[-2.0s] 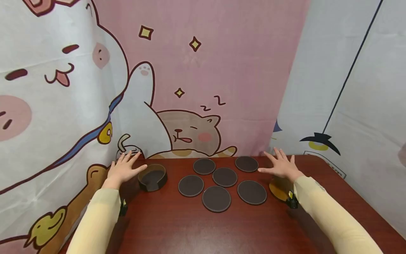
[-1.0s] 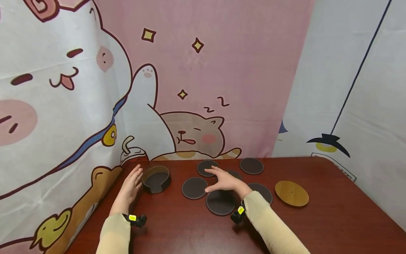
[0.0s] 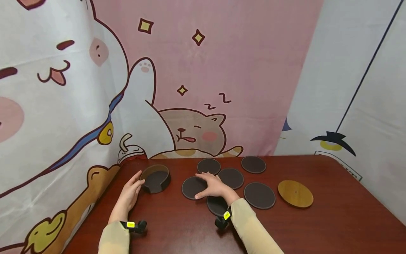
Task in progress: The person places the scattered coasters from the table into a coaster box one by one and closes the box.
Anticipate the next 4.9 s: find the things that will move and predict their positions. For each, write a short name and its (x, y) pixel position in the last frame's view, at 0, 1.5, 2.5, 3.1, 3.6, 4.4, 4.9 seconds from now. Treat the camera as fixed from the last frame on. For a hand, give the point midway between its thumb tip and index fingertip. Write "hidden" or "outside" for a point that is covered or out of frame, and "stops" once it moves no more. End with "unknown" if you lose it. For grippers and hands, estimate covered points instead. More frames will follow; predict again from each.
dark round coaster: (194, 188) (194, 189) (199, 176) (197, 171) (187, 173) (167, 171) (159, 176)
right hand: (200, 186) (199, 190) (203, 176) (201, 174) (192, 175) (172, 173) (164, 176)

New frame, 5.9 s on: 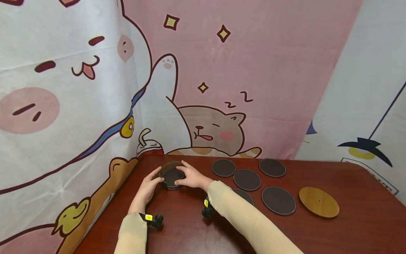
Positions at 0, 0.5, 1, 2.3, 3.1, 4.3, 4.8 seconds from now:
dark round coaster: (223, 168) (223, 168) (223, 168) (222, 162) (227, 158) (207, 166) (195, 167)
right hand: (180, 175) (201, 171) (225, 169) (225, 165) (230, 161) (211, 168) (199, 169)

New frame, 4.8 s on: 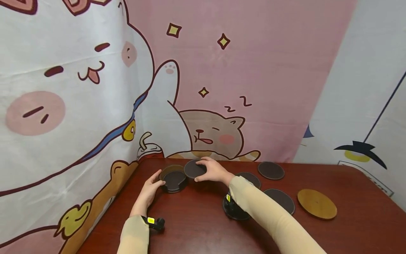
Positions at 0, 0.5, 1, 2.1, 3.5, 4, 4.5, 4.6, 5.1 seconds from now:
dark round coaster: (195, 169) (185, 171) (177, 175) (174, 179) stops
dark round coaster: (235, 208) (235, 208) (235, 208) (235, 208) (239, 207) (239, 196) (240, 193) (240, 193) (237, 195)
right hand: (199, 171) (189, 173) (182, 175) (222, 183) (244, 209) (243, 199) (245, 196) (245, 197) (241, 198)

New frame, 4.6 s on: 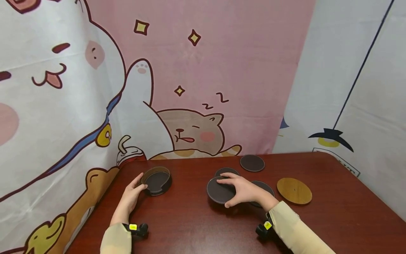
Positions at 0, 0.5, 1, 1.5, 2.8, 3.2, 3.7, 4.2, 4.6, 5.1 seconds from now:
dark round coaster: (221, 190) (219, 192) (196, 181) (175, 177) (156, 178) stops
right hand: (225, 193) (222, 195) (199, 185) (177, 180) (158, 177) (165, 174) (212, 174) (252, 189) (257, 194) (260, 197)

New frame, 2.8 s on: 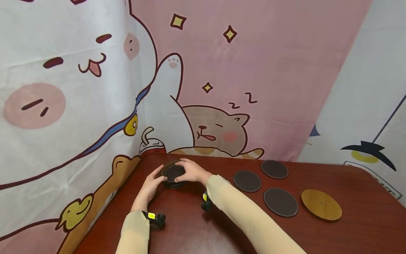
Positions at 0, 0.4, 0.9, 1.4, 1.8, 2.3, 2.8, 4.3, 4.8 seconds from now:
dark round coaster: (281, 202) (281, 202) (281, 202) (281, 202) (281, 202) (283, 203) (283, 200) (263, 185) (242, 181)
right hand: (179, 172) (186, 170) (234, 175) (275, 195) (281, 202) (283, 205) (282, 203) (264, 191) (243, 186)

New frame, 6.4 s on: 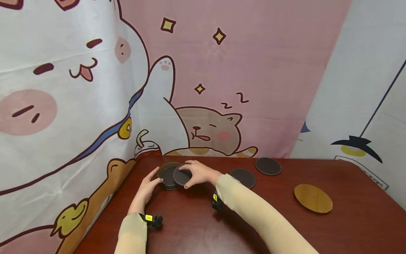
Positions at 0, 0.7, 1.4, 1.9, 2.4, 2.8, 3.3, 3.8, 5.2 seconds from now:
dark round coaster: (184, 175) (176, 174) (172, 173) stops
right hand: (186, 179) (181, 177) (187, 177) (188, 178) (223, 172) (243, 173) (248, 174) (247, 180) (247, 178)

